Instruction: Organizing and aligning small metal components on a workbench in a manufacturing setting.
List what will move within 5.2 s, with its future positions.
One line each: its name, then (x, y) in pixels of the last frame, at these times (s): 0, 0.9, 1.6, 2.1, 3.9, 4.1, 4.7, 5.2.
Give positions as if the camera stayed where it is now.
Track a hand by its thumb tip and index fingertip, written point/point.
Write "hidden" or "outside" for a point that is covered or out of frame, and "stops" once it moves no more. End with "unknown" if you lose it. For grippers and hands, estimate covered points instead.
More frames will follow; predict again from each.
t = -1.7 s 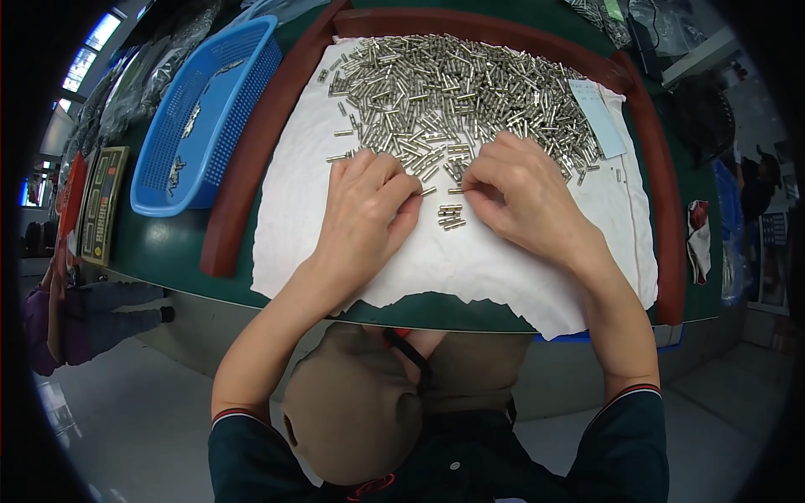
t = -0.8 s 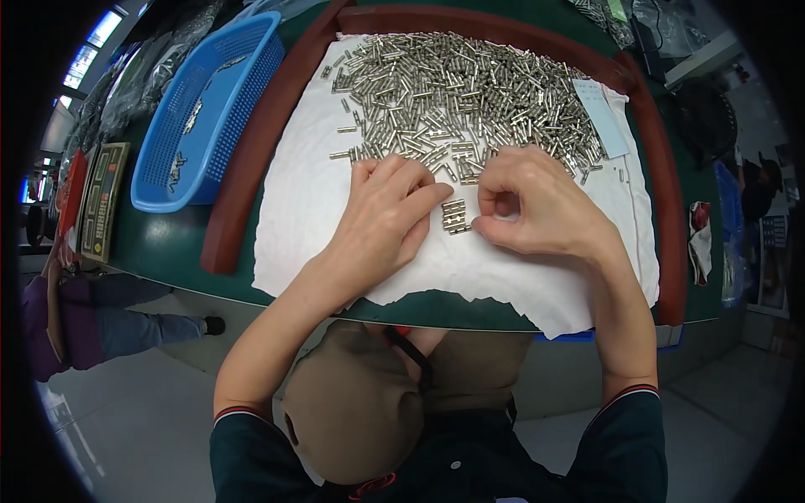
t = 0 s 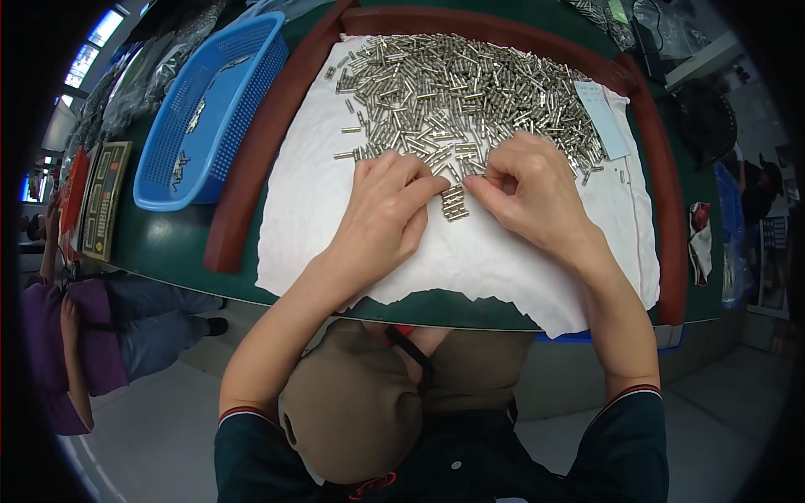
small bunch of silver metal pins: (454, 202) (456, 212) (458, 222) (459, 221) (452, 206) (457, 218) (456, 212) hidden
left hand: (412, 207)/(437, 189) (412, 218)/(449, 206) (410, 226)/(443, 221) (412, 247)/(441, 235) (402, 218)/(439, 195) (408, 226)/(443, 213) (444, 229)/(436, 204) (428, 221)/(433, 207)
right hand: (469, 183)/(499, 188) (478, 173)/(504, 185) (499, 136)/(522, 163) (502, 126)/(525, 158) (499, 125)/(520, 153) (497, 126)/(519, 155) (497, 125)/(517, 151) (497, 135)/(519, 162)

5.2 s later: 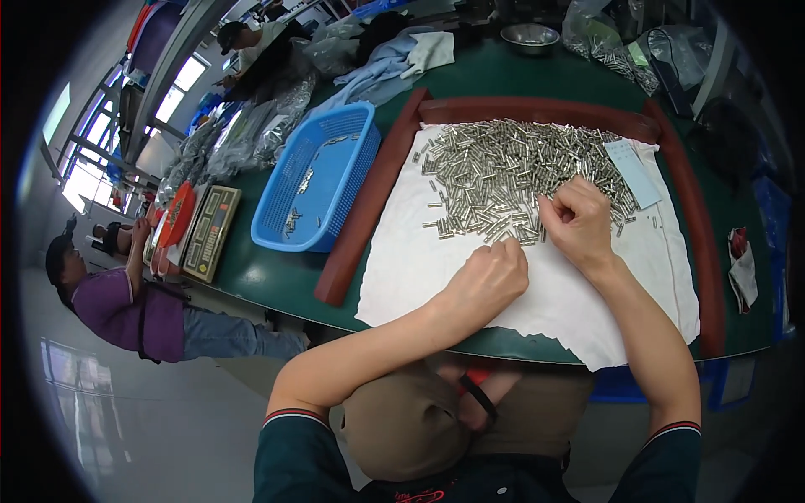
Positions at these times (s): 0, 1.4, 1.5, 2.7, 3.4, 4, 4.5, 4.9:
small bunch of silver metal pins: hidden hidden hidden (518, 215) (507, 229) (500, 231) (303, 176) hidden
left hand: (492, 275)/(495, 263) (517, 256)/(514, 248) (516, 255)/(512, 247) (511, 213)/(515, 229) (500, 215)/(521, 225) (488, 213)/(513, 218) (294, 165)/(296, 163) (421, 210)/(418, 200)
right hand: (540, 201)/(559, 221) (552, 201)/(571, 219) (550, 200)/(570, 218) (521, 232)/(510, 204) (524, 234)/(515, 209) (534, 221)/(525, 204) (543, 209)/(535, 202) (537, 237)/(540, 231)

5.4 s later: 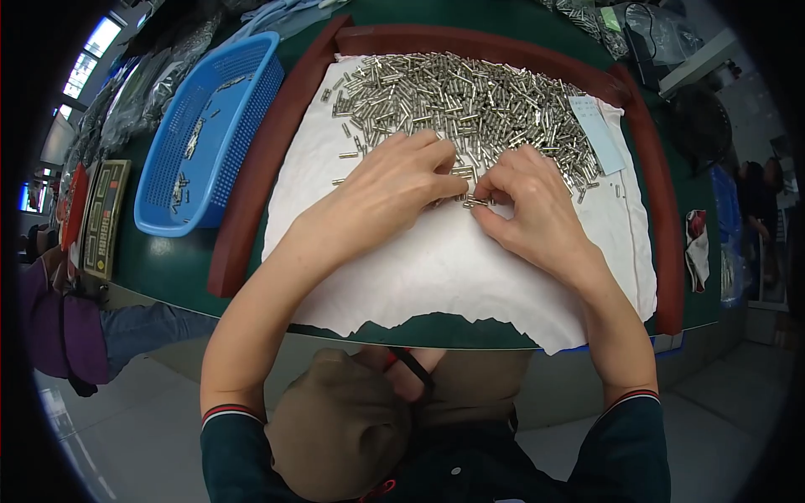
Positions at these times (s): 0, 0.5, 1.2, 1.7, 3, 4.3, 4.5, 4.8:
small bunch of silver metal pins: hidden hidden (454, 211) (458, 215) (462, 227) (466, 242) stops
left hand: (433, 197)/(455, 187) (446, 199)/(451, 186) (438, 232)/(439, 197) (441, 231)/(448, 198) (434, 220)/(433, 216) (417, 261)/(450, 252) (416, 260)/(451, 246) (417, 241)/(452, 219)
right hand: (481, 207)/(488, 201) (475, 232)/(479, 224) (476, 212)/(470, 195) (480, 239)/(491, 231) (493, 216)/(495, 212) (489, 154)/(512, 185) stops

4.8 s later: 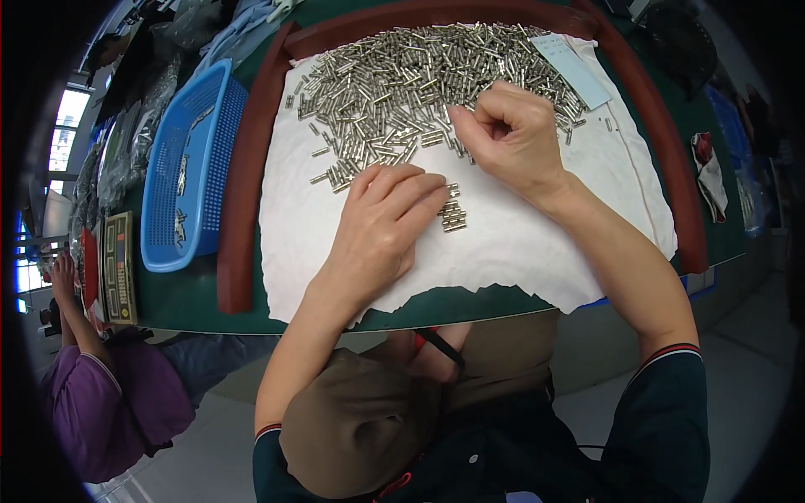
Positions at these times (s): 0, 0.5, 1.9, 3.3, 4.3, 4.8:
small bunch of silver metal pins: (452, 210) (457, 227) (454, 218) (448, 204) stops
left hand: (405, 219)/(434, 189) (413, 244)/(438, 231) (423, 267)/(443, 235) (404, 286)/(409, 239) (419, 234)/(416, 205) (426, 233)/(430, 199)
right hand: (451, 113)/(484, 139) (448, 115)/(480, 137) (448, 113)/(481, 138) (447, 110)/(480, 133) (462, 147)/(499, 160) (449, 165)/(483, 166)

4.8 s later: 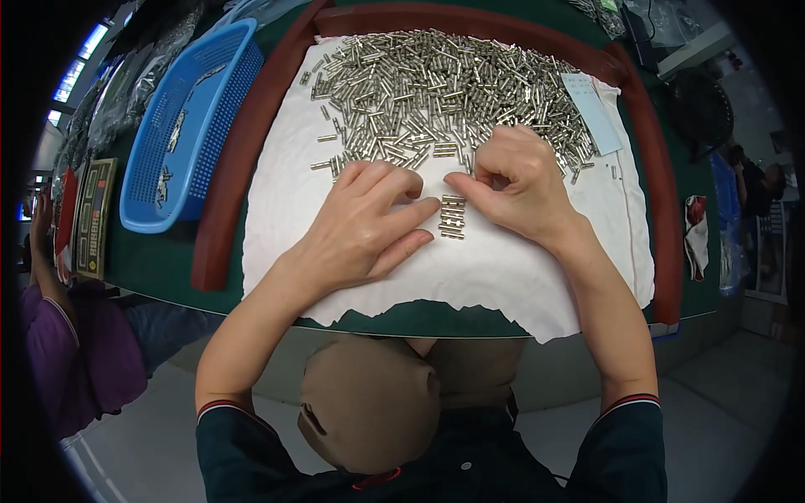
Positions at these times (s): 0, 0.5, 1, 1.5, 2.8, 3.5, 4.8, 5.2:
small bunch of silver metal pins: (453, 218) (454, 216) (453, 209) (452, 209) (454, 213) (444, 244) (441, 254) (443, 255)
left hand: (418, 243)/(430, 210) (418, 264)/(437, 233) (420, 252)/(433, 216) (421, 260)/(431, 221) (439, 319)/(449, 202) (414, 245)/(435, 229) (423, 274)/(438, 230) (429, 280)/(452, 232)
right hand: (455, 180)/(489, 188) (474, 135)/(504, 158) (474, 138)/(501, 162) (471, 138)/(500, 159) stops

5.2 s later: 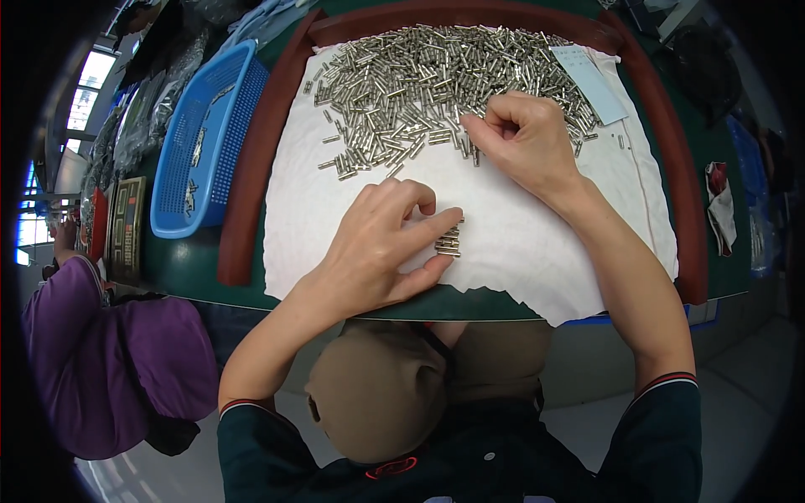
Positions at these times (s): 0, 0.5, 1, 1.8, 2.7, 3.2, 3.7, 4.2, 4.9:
small bunch of silver metal pins: (448, 238) (446, 222) hidden hidden hidden (445, 149) (440, 166) (277, 118) hidden
left hand: (436, 263)/(452, 214) (439, 244)/(443, 199) (421, 232)/(428, 206) (434, 210)/(440, 195) (459, 166)/(453, 169) (439, 136)/(457, 149) (421, 141)/(459, 149) (280, 125)/(306, 127) (326, 168)/(335, 156)
right hand: (462, 121)/(495, 137) (465, 123)/(492, 141) (462, 123)/(492, 138) (472, 122)/(503, 138) (483, 128)/(503, 130) (453, 167)/(437, 130) (466, 167)/(442, 130) (502, 115)/(488, 106) (495, 118)/(481, 111)

